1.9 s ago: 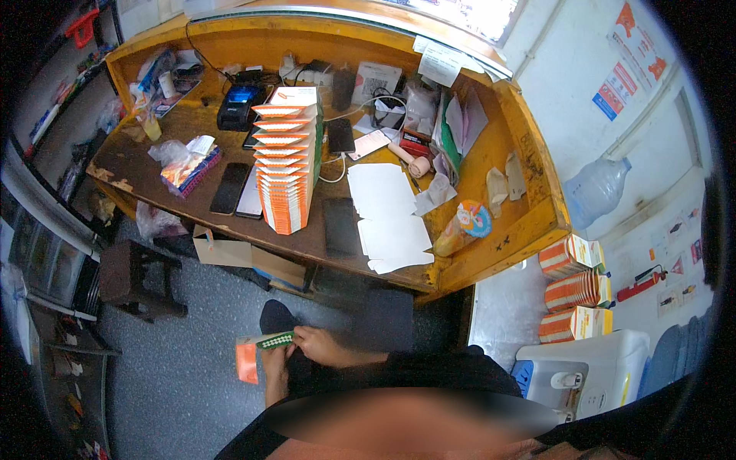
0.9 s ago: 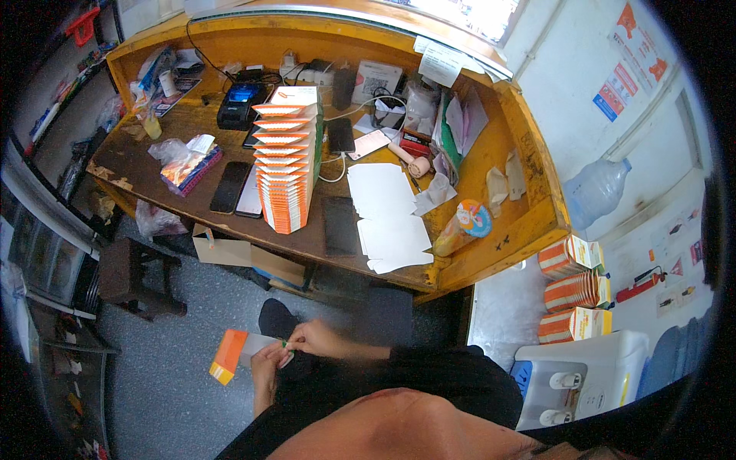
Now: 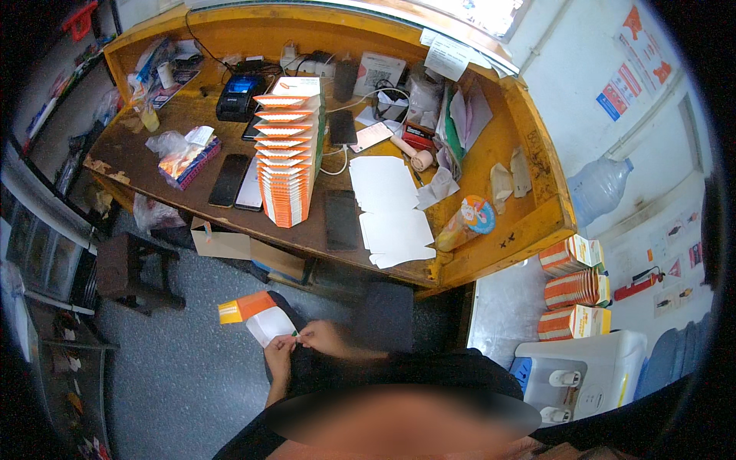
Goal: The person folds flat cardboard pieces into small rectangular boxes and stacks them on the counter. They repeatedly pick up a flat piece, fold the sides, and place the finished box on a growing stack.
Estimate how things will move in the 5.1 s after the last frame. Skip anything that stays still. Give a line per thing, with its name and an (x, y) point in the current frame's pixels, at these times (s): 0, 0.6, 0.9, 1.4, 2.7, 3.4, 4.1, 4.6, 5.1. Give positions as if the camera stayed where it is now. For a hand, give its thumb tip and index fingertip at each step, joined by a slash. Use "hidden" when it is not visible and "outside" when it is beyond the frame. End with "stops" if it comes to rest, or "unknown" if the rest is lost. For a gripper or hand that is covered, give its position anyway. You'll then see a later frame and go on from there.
orange, green and white cardboard food box: (260, 317) (237, 309) (238, 305) (252, 269) (257, 291) (249, 333) (236, 325) (240, 310) (240, 302)
left hand: (293, 339)/(292, 338) (281, 318)/(280, 316) (284, 310)/(283, 308) (287, 288)/(287, 286) (292, 294)/(290, 286) (292, 295)/(290, 289) (286, 294)/(276, 285) (281, 294)/(267, 285) (283, 291)/(275, 282)
right hand: (301, 341)/(301, 341) (291, 317)/(290, 315) (293, 311)/(292, 309) (302, 281)/(304, 275) (307, 298)/(303, 288) (305, 287)/(296, 280) (301, 291)/(290, 286) (301, 295)/(289, 284) (293, 289)/(283, 279)

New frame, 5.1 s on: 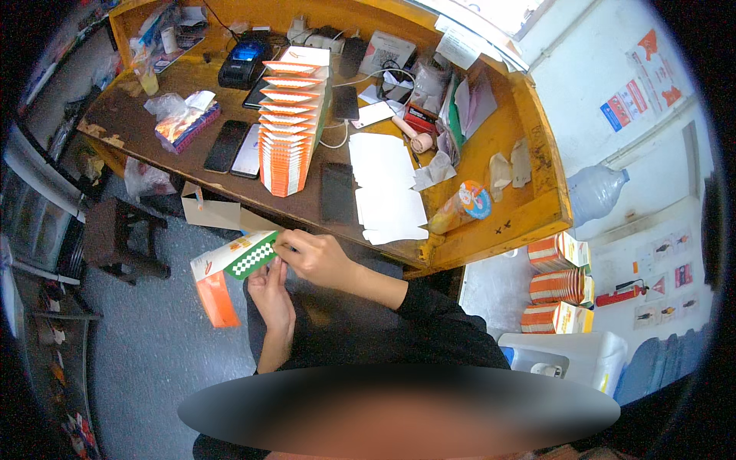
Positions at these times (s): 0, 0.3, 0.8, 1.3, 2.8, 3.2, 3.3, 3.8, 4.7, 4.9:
orange, green and white cardboard food box: (231, 269) (225, 253) (260, 238) (294, 285) (293, 267) (265, 266) (266, 262) (338, 224) (388, 129) (327, 82)
left hand: (275, 259)/(267, 250) (274, 260)/(264, 248) (245, 266)/(246, 251) (243, 263)/(244, 255) (277, 261)/(276, 256) (254, 256)/(239, 247) (260, 257)/(248, 243) (311, 242)/(313, 235) (312, 139)/(303, 120) (314, 145)/(303, 128)
right hand: (286, 258)/(276, 247) (287, 260)/(282, 251) (292, 230)/(294, 197) (293, 255)/(283, 228) (305, 254)/(308, 252) (296, 260)/(286, 244) (285, 273)/(275, 260) (357, 234)/(321, 211) (383, 119)/(402, 112) (303, 85)/(360, 66)

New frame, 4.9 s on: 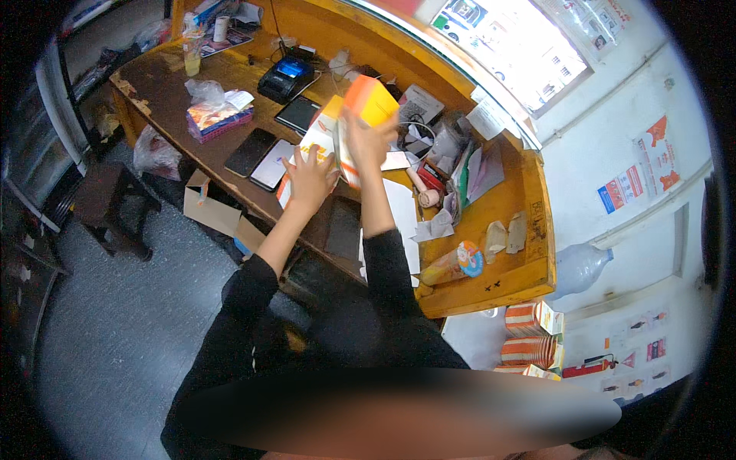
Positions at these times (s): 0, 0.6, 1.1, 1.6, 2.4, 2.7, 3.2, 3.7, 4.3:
orange, green and white cardboard food box: (365, 121) (332, 133) (331, 137) (328, 141) (329, 141) (330, 141) (331, 141) (353, 94) (353, 94)
orange, green and white cardboard box blank: (399, 219) (399, 219) (399, 219) (399, 219) (388, 230) (386, 226) (395, 228) (439, 212) (398, 244)
left hand: (335, 176)/(329, 157) (335, 185)/(325, 159) (304, 149)/(293, 136) (326, 173)/(317, 153) (328, 166)/(318, 150) (331, 165)/(319, 150) (331, 165)/(321, 151) (381, 180)/(371, 165) (393, 287)/(398, 273)
right hand: (343, 117)/(397, 114) (327, 134)/(357, 107) (323, 142)/(356, 117) (340, 154)/(372, 126) (368, 251)/(379, 248) (388, 239)/(392, 246) (417, 232)/(416, 240) (462, 264)/(455, 263) (406, 266)/(414, 257)

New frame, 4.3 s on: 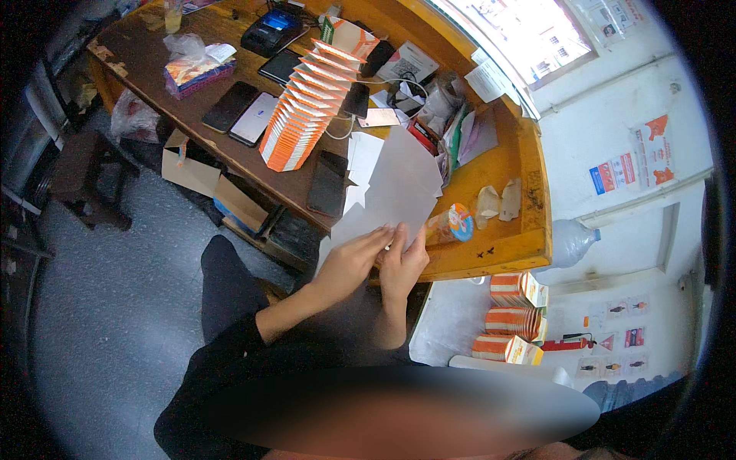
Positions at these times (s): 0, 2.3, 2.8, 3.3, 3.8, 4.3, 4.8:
orange, green and white cardboard box blank: (389, 202) (301, 239) (292, 210) (267, 187) (239, 193) (228, 215) (222, 204)
left hand: (381, 249)/(387, 234) (287, 229)/(288, 226) (286, 228)/(285, 230) (270, 257)/(279, 249) (272, 237)/(269, 226) (251, 225)/(255, 222) (248, 229)/(251, 226)
right hand: (396, 227)/(404, 217) (317, 229)/(321, 218) (302, 242)/(296, 230) (336, 202)/(330, 202) (286, 218)/(283, 207) (276, 231)/(272, 224) (272, 238)/(267, 229)

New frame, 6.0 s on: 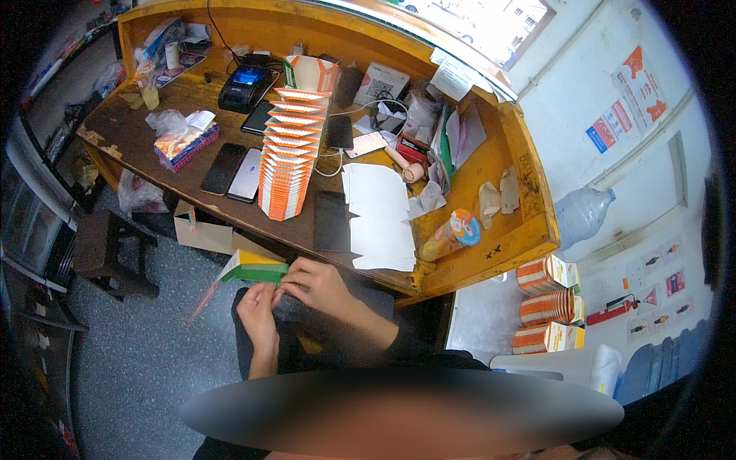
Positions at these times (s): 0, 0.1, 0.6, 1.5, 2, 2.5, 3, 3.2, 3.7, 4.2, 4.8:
orange, green and white cardboard box blank: (239, 274) (238, 285) (228, 280) (241, 271) (234, 309) (224, 294) (265, 284) (262, 263) (262, 311) (249, 304) (234, 307)
left hand: (268, 282)/(272, 279) (272, 282)/(274, 278) (273, 290)/(269, 283) (250, 280)/(249, 268) (273, 298)/(261, 286) (265, 293)/(257, 285) (283, 295)/(270, 279) (243, 289)/(238, 278) (260, 293)/(257, 289) (257, 299)/(256, 295) (257, 296)/(248, 290)
right hand: (289, 287)/(288, 280) (290, 282)/(289, 276) (289, 287)/(280, 279) (289, 285)/(272, 269) (280, 276)/(278, 270) (278, 292)/(267, 284) (282, 279)/(268, 264) (280, 288)/(265, 275) (275, 281)/(275, 274) (272, 295)/(266, 287) (279, 299)/(269, 291)

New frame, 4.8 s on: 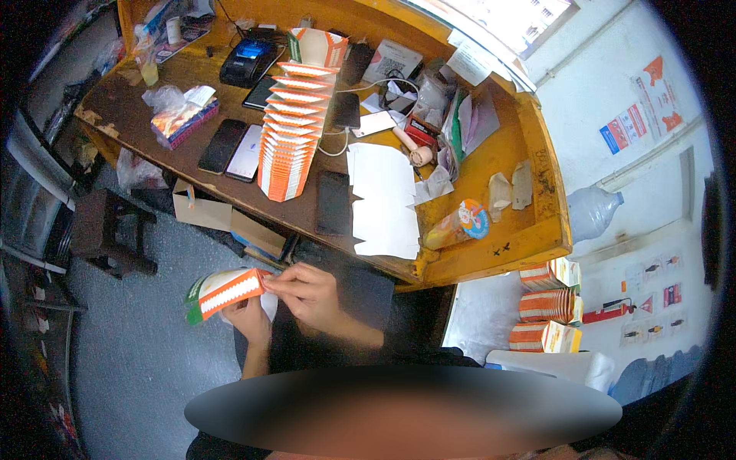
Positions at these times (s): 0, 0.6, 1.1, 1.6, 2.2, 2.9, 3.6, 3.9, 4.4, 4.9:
orange, green and white cardboard box blank: (230, 294) (261, 243) (250, 252) (236, 272) (233, 301) (234, 293) (235, 297) (227, 298) (227, 314) (242, 321)
left hand: (254, 282)/(245, 275) (274, 304)/(279, 300) (294, 295)/(288, 280) (271, 282)/(271, 280) (263, 287)/(264, 282) (263, 287)/(263, 281) (265, 290)/(263, 281) (265, 291)/(265, 281) (266, 332)/(267, 329) (277, 346)/(276, 343)
right hand: (276, 288)/(266, 280) (308, 233)/(296, 229) (287, 271)/(293, 264) (286, 268)/(286, 269) (279, 286)/(277, 283) (279, 293)/(277, 283) (281, 296)/(282, 291) (280, 286)/(280, 284) (275, 332)/(277, 331) (281, 348)/(283, 345)

